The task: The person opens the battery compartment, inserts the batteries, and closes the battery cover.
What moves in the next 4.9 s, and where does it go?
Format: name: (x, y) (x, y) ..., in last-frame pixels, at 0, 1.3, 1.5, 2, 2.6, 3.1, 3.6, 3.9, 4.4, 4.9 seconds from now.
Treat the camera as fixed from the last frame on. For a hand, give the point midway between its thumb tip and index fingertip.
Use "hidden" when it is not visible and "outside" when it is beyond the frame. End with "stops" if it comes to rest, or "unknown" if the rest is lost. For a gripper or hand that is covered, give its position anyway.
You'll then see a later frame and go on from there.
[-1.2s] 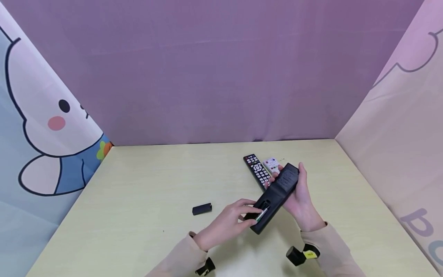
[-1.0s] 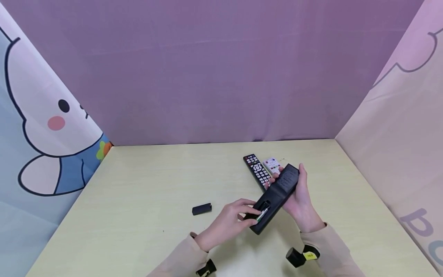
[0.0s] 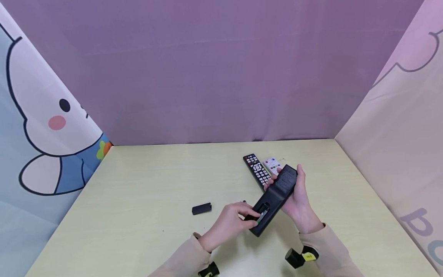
blue battery: hidden (247, 208) (247, 208) (247, 207) (247, 208) (246, 210) (246, 211) (247, 208) (246, 200) (246, 196)
left hand: (258, 220) (250, 204) (250, 203) (248, 208) (245, 210) (243, 211) (243, 212) (245, 211) (245, 203) (244, 200)
right hand: (288, 167) (295, 165) (295, 164) stops

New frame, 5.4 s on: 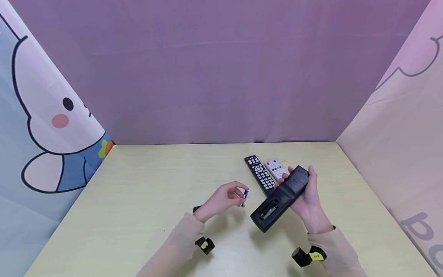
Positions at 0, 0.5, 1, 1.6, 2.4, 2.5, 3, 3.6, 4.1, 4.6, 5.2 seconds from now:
blue battery: (245, 197) (248, 198) (255, 200) (260, 204) (263, 209) (263, 209) (264, 210) stops
left hand: (245, 196) (248, 195) (255, 198) (261, 204) (268, 209) (269, 212) (268, 215) (267, 218) (268, 220) (265, 220) (237, 213)

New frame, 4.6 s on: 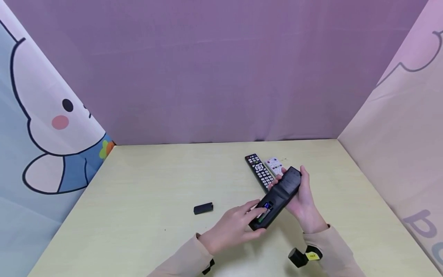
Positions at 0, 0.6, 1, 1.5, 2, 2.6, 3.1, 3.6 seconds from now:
black battery cover: (204, 208) (204, 208) (204, 208) (205, 209) (205, 209) (205, 208) (208, 206) (217, 207)
left hand: (265, 220) (237, 212) (218, 209) (210, 209) (208, 209) (209, 209) (214, 205) (223, 203)

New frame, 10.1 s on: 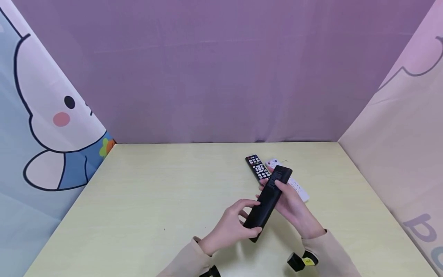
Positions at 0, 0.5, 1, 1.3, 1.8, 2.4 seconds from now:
left hand: (259, 216) (257, 216) (250, 217) (235, 217) (210, 211) (197, 211)
right hand: (270, 175) (266, 184) (263, 187) (262, 191) (259, 201) (259, 208)

